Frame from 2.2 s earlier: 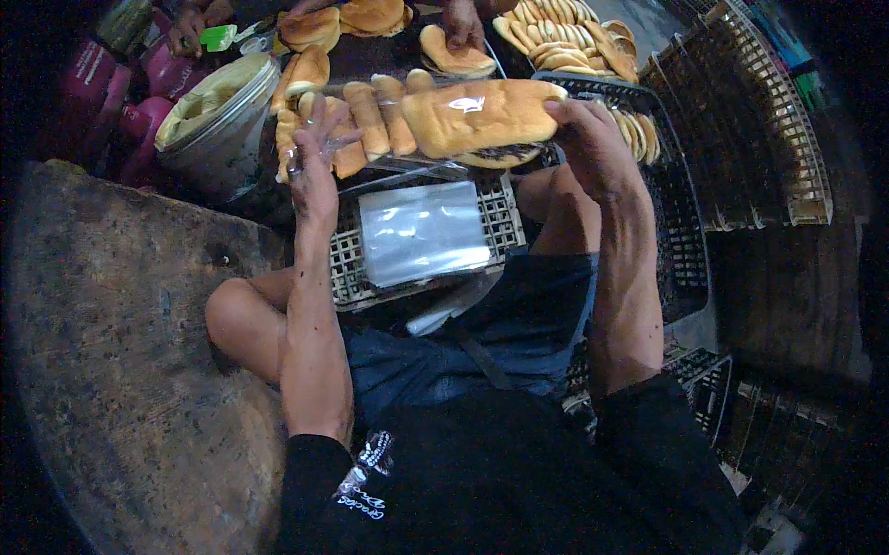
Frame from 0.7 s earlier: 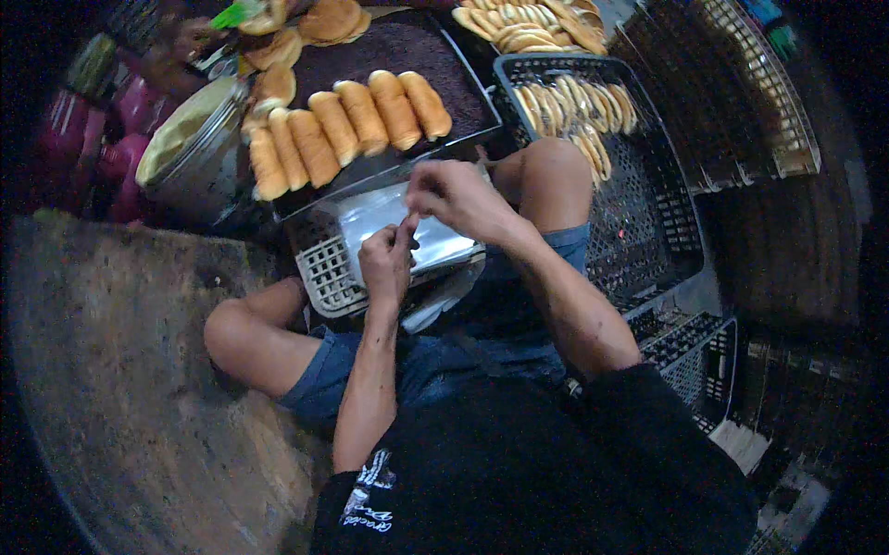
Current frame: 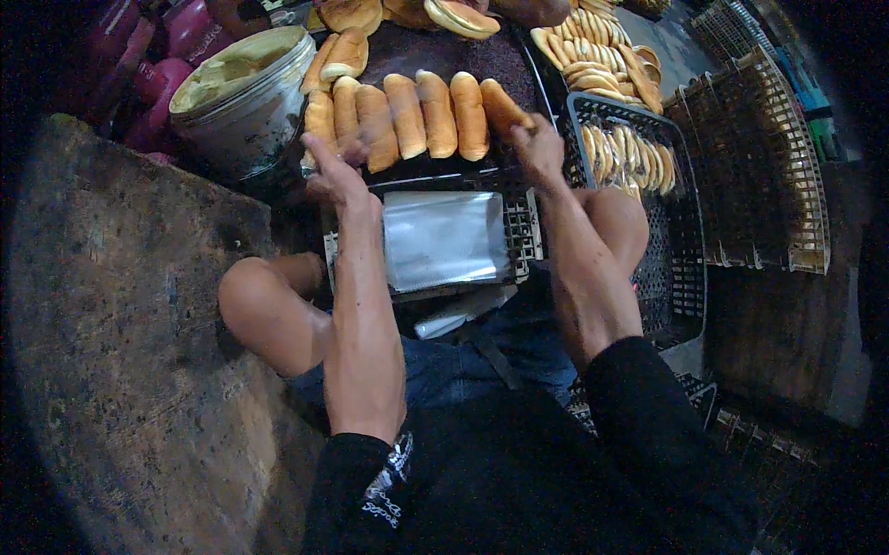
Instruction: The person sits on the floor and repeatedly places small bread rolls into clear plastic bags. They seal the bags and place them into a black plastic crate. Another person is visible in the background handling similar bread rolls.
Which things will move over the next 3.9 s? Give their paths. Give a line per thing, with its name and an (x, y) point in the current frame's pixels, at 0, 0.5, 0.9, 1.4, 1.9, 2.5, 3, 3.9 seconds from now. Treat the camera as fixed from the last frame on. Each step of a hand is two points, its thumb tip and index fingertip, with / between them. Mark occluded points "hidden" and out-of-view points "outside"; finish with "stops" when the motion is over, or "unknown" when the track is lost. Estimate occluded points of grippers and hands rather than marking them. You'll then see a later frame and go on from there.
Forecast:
filled bread roll: (504, 108) (517, 135) (526, 103) (642, 202) hidden hidden hidden hidden
filled bread roll: hidden (498, 118) (498, 118) (498, 118) (498, 118) (499, 117) (580, 137) (403, 101)
clear plastic bag: (364, 125) (484, 130) (524, 104) (638, 203) hidden hidden hidden hidden
clear plastic bag: hidden hidden hidden (441, 235) (467, 207) (395, 83) (438, 111) (420, 100)
left hand: (310, 130)/(335, 134) (376, 133)/(397, 109) (498, 105)/(490, 98) (472, 267)/(438, 272) (474, 216)/(467, 248) (318, 69)/(325, 86) (337, 80)/(353, 92) (396, 110)/(398, 95)
right hand: (512, 134)/(525, 118) (567, 125)/(561, 103) (584, 149)/(610, 125) (645, 198)/(656, 186) (499, 212)/(502, 201) (496, 146)/(515, 119) (638, 130)/(617, 107) (510, 126)/(526, 96)

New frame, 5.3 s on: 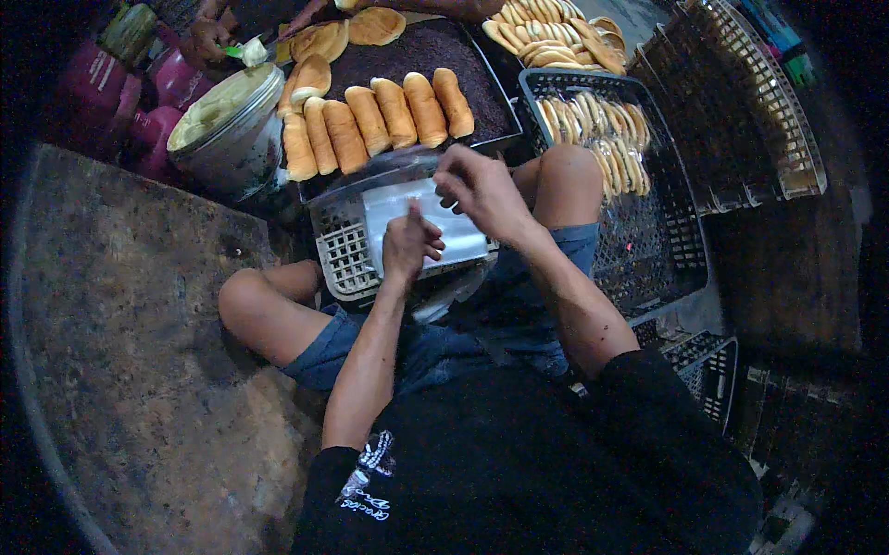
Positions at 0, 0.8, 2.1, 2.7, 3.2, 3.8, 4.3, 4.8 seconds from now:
filled bread roll: (453, 101) (454, 86) (630, 133) (652, 147) hidden hidden hidden hidden
filled bread roll: hidden hidden (457, 103) (457, 103) (457, 103) (455, 107) (509, 127) (393, 102)
clear plastic bag: (396, 180) (333, 118) (623, 136) (649, 151) hidden hidden hidden hidden
clear plastic bag: hidden hidden hidden (436, 210) (455, 171) (337, 128) (369, 120) (391, 105)
left hand: (414, 202)/(438, 229) (271, 139)/(295, 143) (493, 130)/(484, 143) (447, 240)/(429, 260) (387, 168)/(428, 184) (291, 131)/(309, 135) (280, 128)/(295, 125) (353, 119)/(351, 104)
right hand: (446, 188)/(450, 184) (469, 103)/(484, 94) (606, 148)/(632, 124) (637, 116)/(649, 105) (489, 159)/(492, 157) (455, 145)/(469, 101) (545, 95)/(534, 82) (427, 102)/(442, 70)

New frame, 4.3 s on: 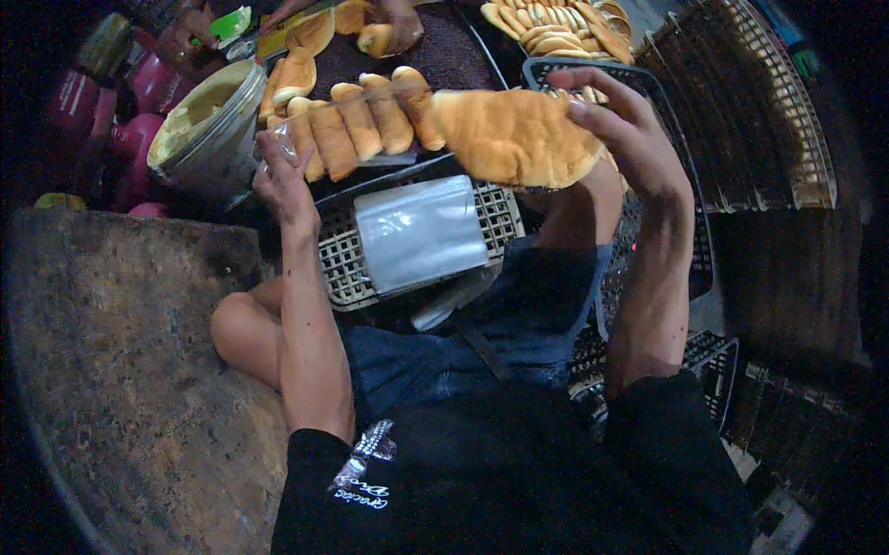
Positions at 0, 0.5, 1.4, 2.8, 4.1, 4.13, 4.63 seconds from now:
filled bread roll: (514, 137) (375, 116) (599, 255) stops
filled bread roll: hidden (413, 41) (413, 41) (462, 55) (623, 235) (616, 242) (614, 246)
clear plastic bag: (354, 128) (370, 119) (599, 255) stops
clear plastic bag: hidden hidden (419, 220) (320, 140) (620, 235) (614, 242) (612, 245)
left hand: (258, 141)/(277, 131) (335, 132)/(335, 109) (443, 242)/(410, 254) (256, 156)/(283, 149) (425, 229)/(398, 251) (422, 235)/(396, 255) (413, 226)/(389, 245)
right hand: (556, 102)/(543, 83) (417, 116)/(435, 74) (595, 208)/(597, 207) (510, 68)/(517, 53) (611, 213)/(630, 200) (604, 216)/(621, 200) (474, 175)/(481, 141)

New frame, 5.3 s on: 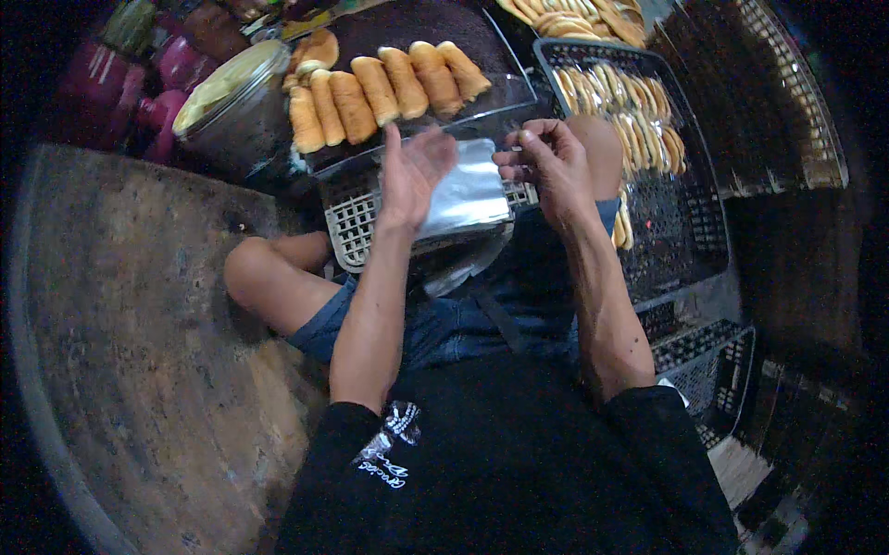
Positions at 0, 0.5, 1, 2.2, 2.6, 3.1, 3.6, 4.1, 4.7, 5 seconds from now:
filled bread roll: (464, 71) (466, 71) (504, 63) (641, 194) hidden hidden hidden hidden hidden hidden
filled bread roll: hidden hidden (466, 73) (466, 73) (466, 73) (466, 73) (470, 77) (497, 55) (416, 61) (406, 67)
clear plastic bag: (458, 146) (334, 105) (384, 82) (641, 194) hidden hidden hidden hidden hidden hidden
clear plastic bag: hidden hidden hidden (438, 191) (433, 163) (444, 94) (333, 104) (319, 109) (399, 61) (392, 72)
left hand: (387, 127)/(437, 133) (290, 110)/(311, 114) (300, 84)/(319, 76) (463, 207)/(441, 224) (464, 166)/(463, 187) (380, 79)/(376, 84) (292, 137)/(317, 124) (270, 121)/(298, 120) (357, 84)/(351, 72) (400, 73)/(384, 68)
right hand: (531, 125)/(523, 131) (470, 92)/(487, 63) (548, 35)/(533, 24) (626, 116)/(631, 108) (469, 156)/(473, 146) (513, 94)/(509, 108) (484, 94)/(495, 79) (547, 38)/(556, 35) (482, 37)/(498, 29) (471, 58)/(493, 50)

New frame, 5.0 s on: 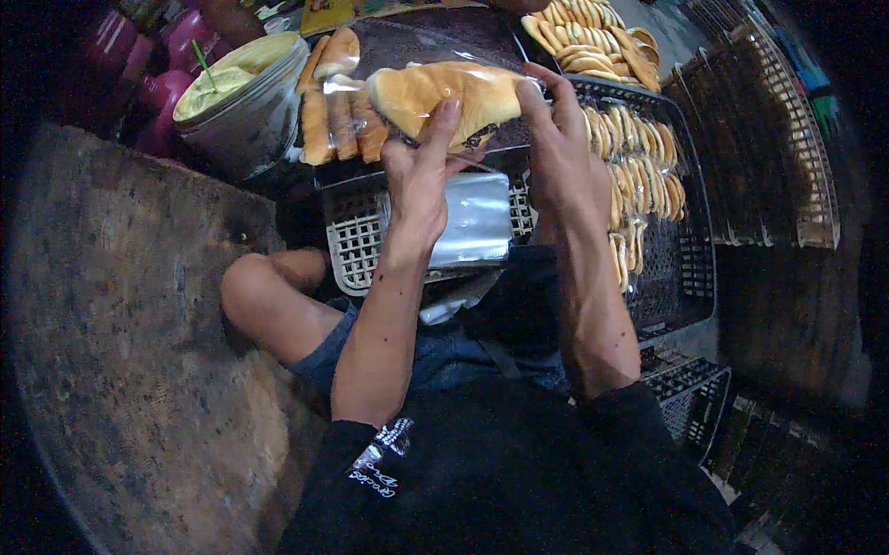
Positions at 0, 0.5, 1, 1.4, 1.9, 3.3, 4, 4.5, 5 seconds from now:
filled bread roll: (447, 100) (570, 110) (654, 238) hidden hidden hidden hidden hidden hidden
filled bread roll: (461, 103) (461, 103) (461, 103) (461, 103) (461, 103) (578, 131) (608, 121) (502, 110) (476, 91)
clear plastic bag: (431, 103) (571, 110) (651, 238) hidden hidden hidden hidden hidden hidden
clear plastic bag: hidden hidden (448, 212) (463, 196) (467, 170) (384, 111) (362, 99) (475, 103) (474, 95)
left hand: (444, 108)/(420, 94) (520, 85)/(520, 84) (467, 242)/(431, 249) (462, 210)/(457, 227) (428, 204)/(377, 176) (315, 108)/(348, 121) (286, 110)/(325, 138) (347, 97)/(369, 67) (451, 98)/(459, 100)
right hand: (519, 106)/(536, 95) (592, 170)/(662, 114) (653, 239)/(659, 241) (482, 198)/(494, 162) (534, 133)/(532, 139) (645, 114)/(624, 95) (678, 136)/(668, 94) (584, 116)/(574, 74) (532, 122)/(551, 81)

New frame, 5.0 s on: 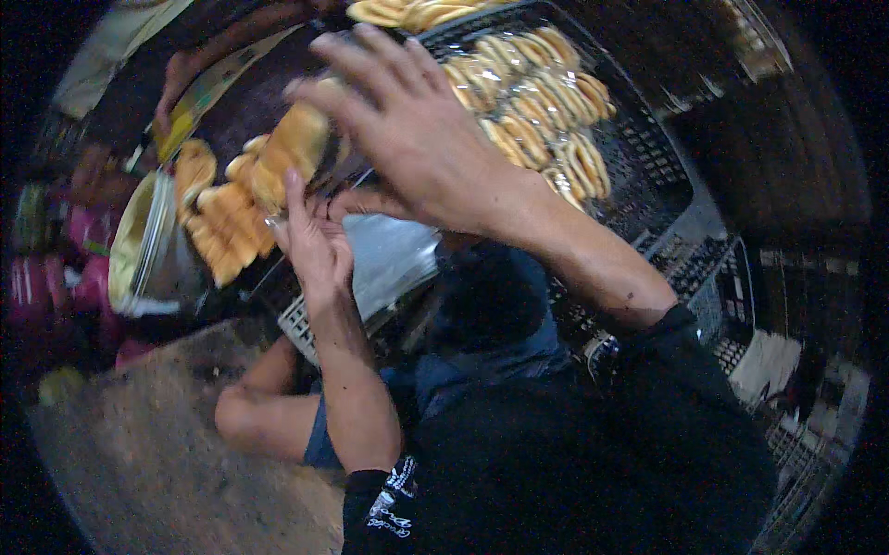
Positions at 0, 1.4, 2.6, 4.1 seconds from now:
clear plastic bag: hidden (327, 213) (280, 174) hidden
left hand: (274, 174)/(296, 156) (265, 225)/(279, 221) (235, 202)/(236, 173) (397, 211)/(399, 228)
right hand: (342, 155)/(323, 106) (388, 170)/(389, 189) (325, 140)/(318, 101) (405, 167)/(408, 161)

